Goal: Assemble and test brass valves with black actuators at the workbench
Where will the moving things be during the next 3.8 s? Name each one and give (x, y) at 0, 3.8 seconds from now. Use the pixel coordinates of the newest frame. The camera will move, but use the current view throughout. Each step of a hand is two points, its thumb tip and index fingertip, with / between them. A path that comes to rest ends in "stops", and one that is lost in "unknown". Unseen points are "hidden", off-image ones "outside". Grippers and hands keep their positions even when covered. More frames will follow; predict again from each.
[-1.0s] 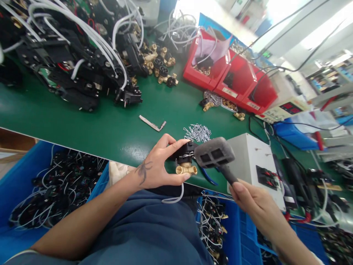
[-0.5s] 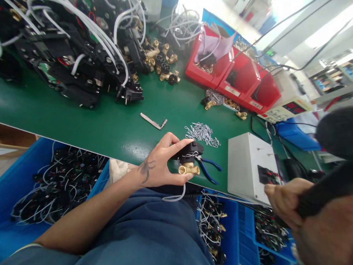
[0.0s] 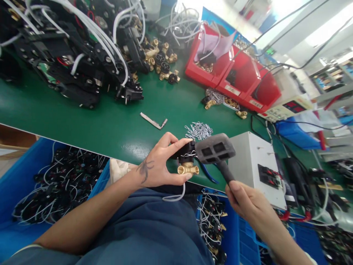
dark grey mallet: (217, 153) (231, 157)

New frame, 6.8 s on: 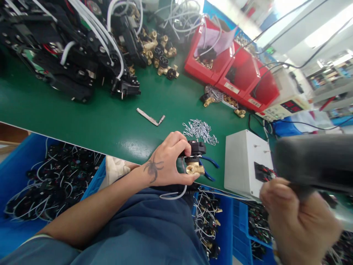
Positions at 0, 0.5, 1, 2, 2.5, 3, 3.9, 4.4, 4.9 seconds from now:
dark grey mallet: (312, 166) (220, 161) (303, 166) (221, 160) (251, 163) (294, 167) (171, 87) stops
blue-handled cutting pliers: (208, 166) (208, 166) (208, 166) (208, 166) (208, 166) (208, 166) (208, 166) (210, 161) (215, 170)
right hand: (242, 178)/(244, 193) (230, 183)/(236, 194) (239, 179)/(243, 192) (236, 181)/(232, 188) unknown

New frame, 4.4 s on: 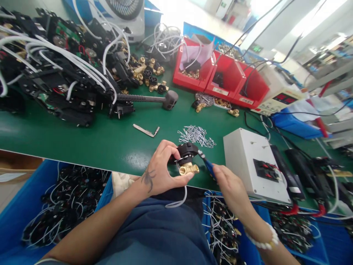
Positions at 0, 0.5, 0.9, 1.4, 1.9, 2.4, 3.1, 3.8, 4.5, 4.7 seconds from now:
blue-handled cutting pliers: (208, 163) (211, 172) (210, 171) (284, 162) (206, 169) (233, 165) (212, 169) (223, 165) (227, 165) (204, 169)
right hand: (215, 166)/(205, 167) (222, 176)/(219, 167) (223, 172)/(217, 166) (235, 165)/(235, 158) (224, 172)/(217, 165) (231, 167)/(228, 159) (226, 170)/(218, 162) (229, 167)/(223, 160) (229, 168)/(222, 161) (224, 172)/(214, 166)

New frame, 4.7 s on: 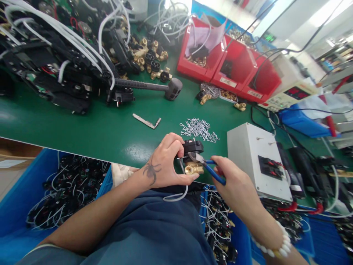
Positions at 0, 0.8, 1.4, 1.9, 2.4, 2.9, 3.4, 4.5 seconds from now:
black actuator with brass valve and white cable: (192, 152) (187, 150) (203, 161) (198, 155) (197, 157) (209, 165) (215, 164) (210, 169)
blue-handled cutting pliers: (207, 165) (206, 157) (230, 164) stops
left hand: (193, 173)/(182, 160) (191, 165)/(182, 153) (208, 181)/(208, 170) (151, 90)/(150, 87) (179, 67)/(186, 62) (204, 173)/(205, 173) (214, 176)/(209, 147) (205, 149)/(206, 152)
right hand: (228, 168)/(218, 162) (204, 164)/(211, 150) (210, 160)/(205, 144) (210, 156)/(201, 143) (211, 159)/(201, 143) (216, 167)/(208, 148) (224, 169)/(218, 148) (262, 132)/(258, 131)

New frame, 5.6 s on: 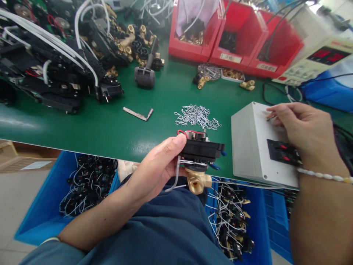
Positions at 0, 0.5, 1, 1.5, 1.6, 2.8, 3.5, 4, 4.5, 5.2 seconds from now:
black actuator with brass valve and white cable: (199, 155) (198, 154) (197, 152) (197, 152) (197, 151) (203, 154) (203, 152) (193, 145) (194, 145) (171, 147)
left hand: (185, 131)/(201, 139) (182, 130)/(200, 138) (182, 130)/(199, 136) (183, 130)/(199, 136) (183, 131)/(196, 134) (211, 173)/(198, 137) (196, 140)/(196, 139) (176, 133)/(193, 136) (175, 133)/(200, 139) (180, 142)/(196, 146)
right hand: (274, 109)/(265, 110) (279, 107)/(268, 115) (278, 106)/(269, 116) (280, 105)/(270, 116) (279, 105)/(269, 116) (279, 103)/(268, 114) (278, 105)/(268, 114) (274, 108)/(269, 114) (270, 112)/(268, 114) (267, 116)/(267, 113)

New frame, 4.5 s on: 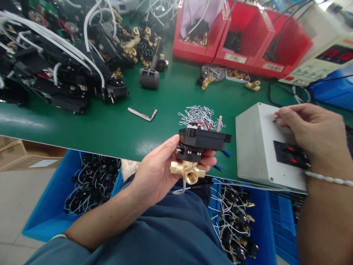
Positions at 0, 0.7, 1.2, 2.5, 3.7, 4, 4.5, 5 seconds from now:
black actuator with brass valve and white cable: (199, 146) (176, 147) (174, 149) (187, 144) (192, 146) (192, 146) (232, 199) (274, 254)
left hand: (180, 133)/(205, 140) (185, 143)/(201, 147) (179, 145)/(206, 148) (189, 141)/(185, 131) (182, 131)/(191, 134) (181, 132)/(191, 133) unknown
right hand: (277, 113)/(275, 115) (273, 117)/(273, 114) (270, 113)/(274, 113) (254, 150)/(241, 146) (200, 195)/(198, 193) (202, 197)/(195, 192) (198, 199)/(193, 194) unknown

